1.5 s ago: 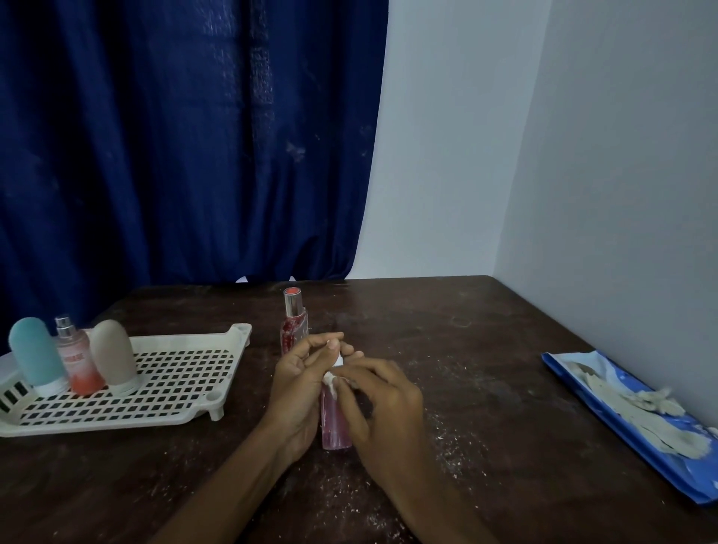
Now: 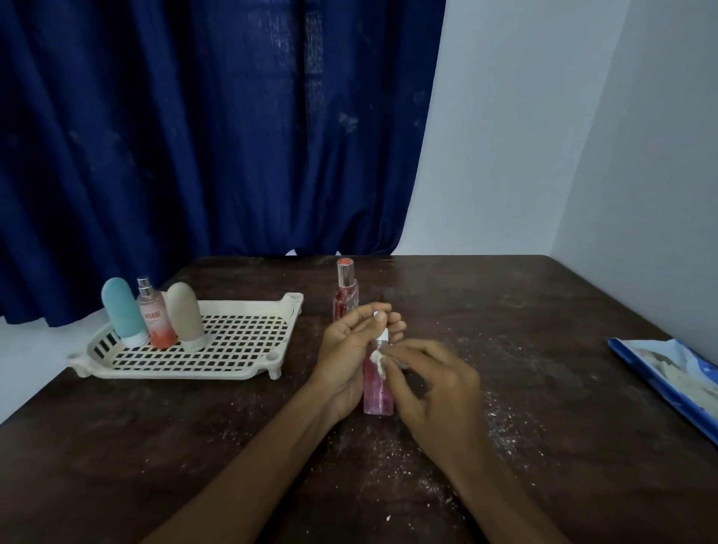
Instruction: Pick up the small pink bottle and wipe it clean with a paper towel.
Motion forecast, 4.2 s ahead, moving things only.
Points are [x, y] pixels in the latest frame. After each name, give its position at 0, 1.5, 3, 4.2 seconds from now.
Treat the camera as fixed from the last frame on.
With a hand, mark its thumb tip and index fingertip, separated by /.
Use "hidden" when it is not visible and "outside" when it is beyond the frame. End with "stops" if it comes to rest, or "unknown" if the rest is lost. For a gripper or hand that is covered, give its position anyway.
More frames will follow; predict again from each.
small pink spray bottle: [377, 376] [381, 360] [390, 362] [377, 364]
crumpled white paper towel: [378, 360] [382, 375] hidden [375, 372]
left hand: [389, 315]/[393, 306] [392, 328]/[391, 300] [403, 325]/[390, 300] [381, 318]/[386, 305]
right hand: [386, 358]/[381, 345] [389, 377]/[384, 362] [391, 370]/[385, 369] [383, 378]/[373, 363]

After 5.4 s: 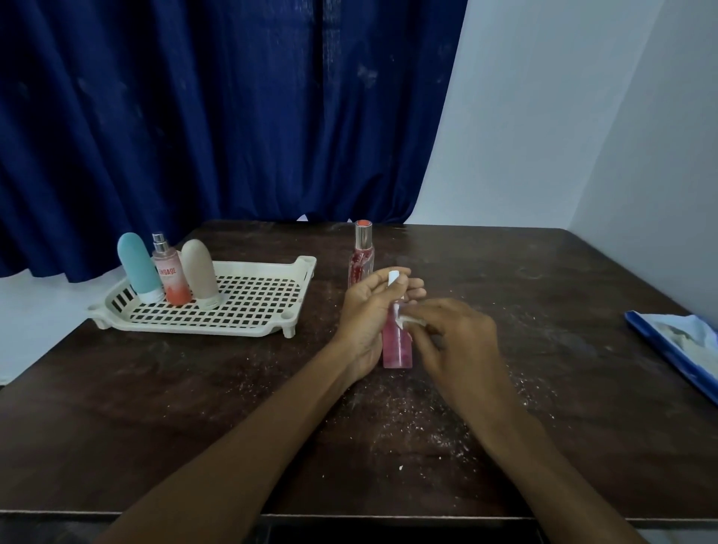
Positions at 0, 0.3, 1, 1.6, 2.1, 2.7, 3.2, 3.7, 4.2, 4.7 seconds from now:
small pink spray bottle: [396, 328] [394, 324] [399, 334] [399, 329] [397, 330] [398, 329] [400, 335] [403, 342] [404, 336] [401, 331]
crumpled white paper towel: [403, 322] [400, 352] [411, 319] [408, 350] [417, 367] [397, 366] [422, 357] [411, 327] [411, 338] [409, 352]
left hand: [408, 277]/[412, 272] [398, 274]/[406, 268] [408, 274]/[419, 273] [392, 278]/[413, 278] [388, 276]/[406, 280] [386, 274]/[404, 280] [401, 271]/[397, 278] [405, 273]/[411, 288] [410, 274]/[414, 287] [402, 271]/[414, 276]
right hand: [408, 326]/[398, 311] [405, 360]/[393, 348] [409, 322]/[405, 309] [410, 355]/[400, 343] [411, 374]/[402, 361] [402, 372]/[395, 358] [418, 361]/[413, 349] [414, 331]/[406, 317] [413, 343]/[406, 335] [410, 360]/[403, 347]

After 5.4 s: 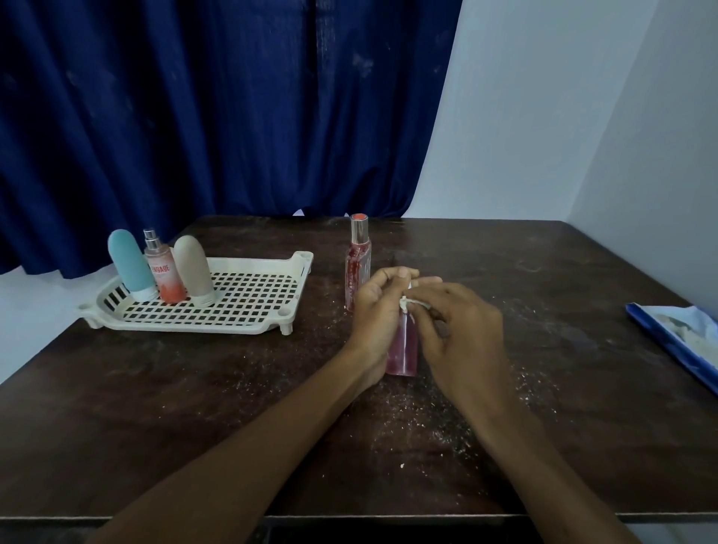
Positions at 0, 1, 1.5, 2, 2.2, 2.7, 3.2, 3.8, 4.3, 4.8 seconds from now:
small pink spray bottle: [404, 334] [397, 326] [401, 323] [399, 322] [400, 326] [402, 329] [396, 303] [384, 297] [409, 271] [260, 249]
crumpled white paper towel: [408, 304] [400, 313] [411, 331] [423, 350] [420, 318] [424, 350] [426, 340] [396, 339] [420, 327] [390, 338]
left hand: [408, 270]/[419, 275] [390, 266]/[406, 271] [401, 267]/[414, 269] [386, 264]/[410, 267] [390, 266]/[415, 270] [398, 262]/[413, 270] [383, 246]/[377, 240] [363, 244]/[358, 238] [431, 271]/[427, 249] [287, 260]/[246, 221]
right hand: [413, 306]/[403, 288] [402, 317]/[392, 301] [396, 381]/[394, 373] [419, 349]/[412, 345] [417, 314]/[411, 308] [417, 350]/[413, 344] [428, 332]/[429, 327] [407, 329]/[406, 327] [429, 323]/[429, 318] [397, 329]/[398, 327]

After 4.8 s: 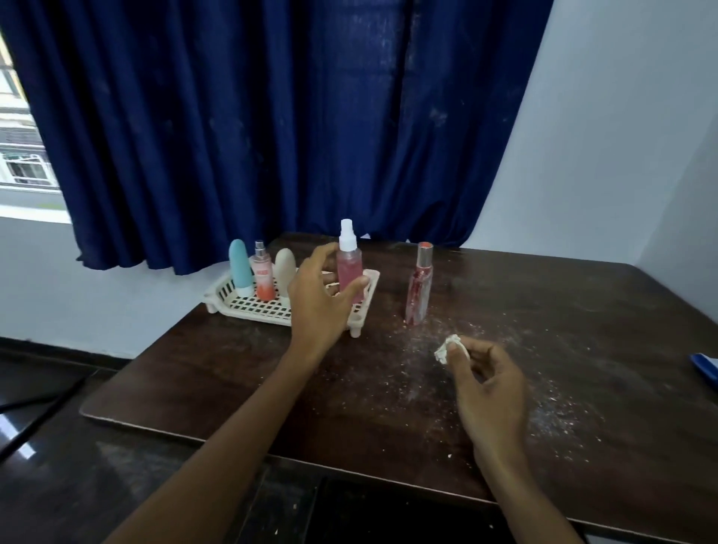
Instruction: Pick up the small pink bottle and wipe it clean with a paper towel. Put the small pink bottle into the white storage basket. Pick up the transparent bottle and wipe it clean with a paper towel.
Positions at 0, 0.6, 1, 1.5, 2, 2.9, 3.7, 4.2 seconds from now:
small pink spray bottle: [349, 265] [321, 275] stops
crumpled white paper towel: [449, 349] [447, 355] [447, 356] [454, 354] [461, 349] [492, 321] [457, 298] [459, 293]
transparent red-edged bottle with silver cap: [420, 285] [420, 285] [420, 285] [420, 285] [425, 289] [453, 325] [443, 321] [446, 322]
left hand: [369, 275]/[341, 242] [334, 288]/[318, 276] [333, 293]/[314, 281] [381, 260]/[380, 249] [440, 248]/[430, 240] [453, 268]/[467, 283] [445, 260]/[453, 281] [450, 260]/[457, 281]
right hand: [455, 342]/[456, 341] [451, 349]/[451, 348] [449, 352]/[449, 352] [456, 350]/[456, 348] [465, 344]/[467, 345] [498, 319]/[492, 308] [458, 300]/[457, 284] [460, 296]/[461, 281]

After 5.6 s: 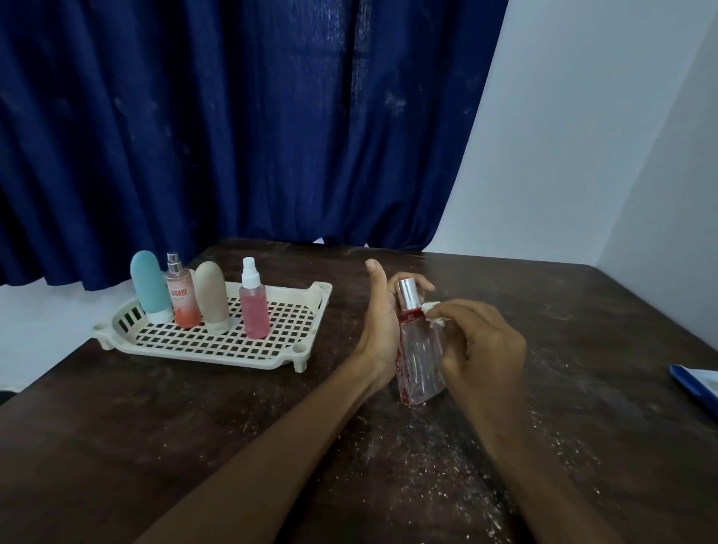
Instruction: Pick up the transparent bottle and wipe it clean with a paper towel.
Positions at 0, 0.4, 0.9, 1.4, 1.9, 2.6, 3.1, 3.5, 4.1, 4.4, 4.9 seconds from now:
crumpled white paper towel: [432, 310] [436, 311] [433, 317] [399, 328] [399, 323] [430, 325] [421, 312] [424, 316] [425, 318] [429, 323] [421, 326]
left hand: [374, 258]/[434, 295] [397, 256]/[434, 298] [402, 265]/[433, 303] [390, 269]/[433, 304] [390, 268]/[426, 303] [385, 266]/[409, 300] [391, 262]/[409, 298] [402, 263]/[422, 300] [404, 265]/[424, 304] [406, 262]/[427, 300] [387, 264]/[416, 304]
right hand: [453, 334]/[435, 309] [452, 330]/[436, 311] [431, 322]/[431, 299] [405, 342]/[402, 321] [400, 346]/[398, 324] [436, 331]/[431, 319] [427, 316]/[422, 297] [434, 317]/[430, 302] [436, 325]/[431, 306] [440, 324]/[435, 309] [425, 321]/[420, 306]

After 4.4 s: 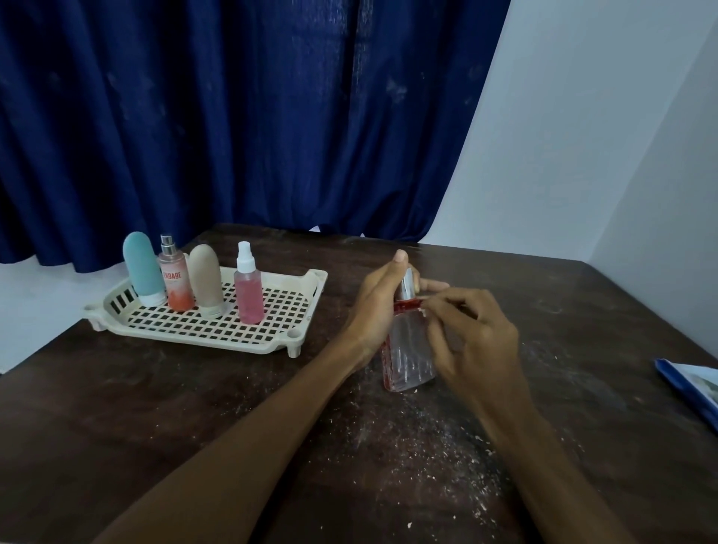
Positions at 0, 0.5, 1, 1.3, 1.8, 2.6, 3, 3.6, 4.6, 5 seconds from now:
crumpled white paper towel: [423, 312] [415, 314] [399, 340] [395, 330] [403, 335] [399, 385] [388, 337] [406, 349] [425, 348] [431, 332]
transparent red-edged bottle with silver cap: [407, 337] [397, 333] [403, 326] [402, 318] [408, 322] [402, 330] stops
left hand: [402, 251]/[421, 288] [383, 252]/[411, 292] [388, 253]/[408, 284] [389, 253]/[406, 279] [400, 253]/[414, 269] [390, 257]/[406, 287] [393, 261]/[422, 288] [390, 258]/[412, 291] [383, 256]/[404, 288] [392, 254]/[412, 288]
right hand: [434, 312]/[430, 298] [419, 309]/[415, 294] [404, 365]/[398, 343] [398, 364]/[396, 341] [407, 373]/[405, 350] [408, 403]/[398, 387] [399, 346]/[395, 325] [414, 367]/[408, 348] [433, 365]/[429, 344] [433, 333]/[427, 320]

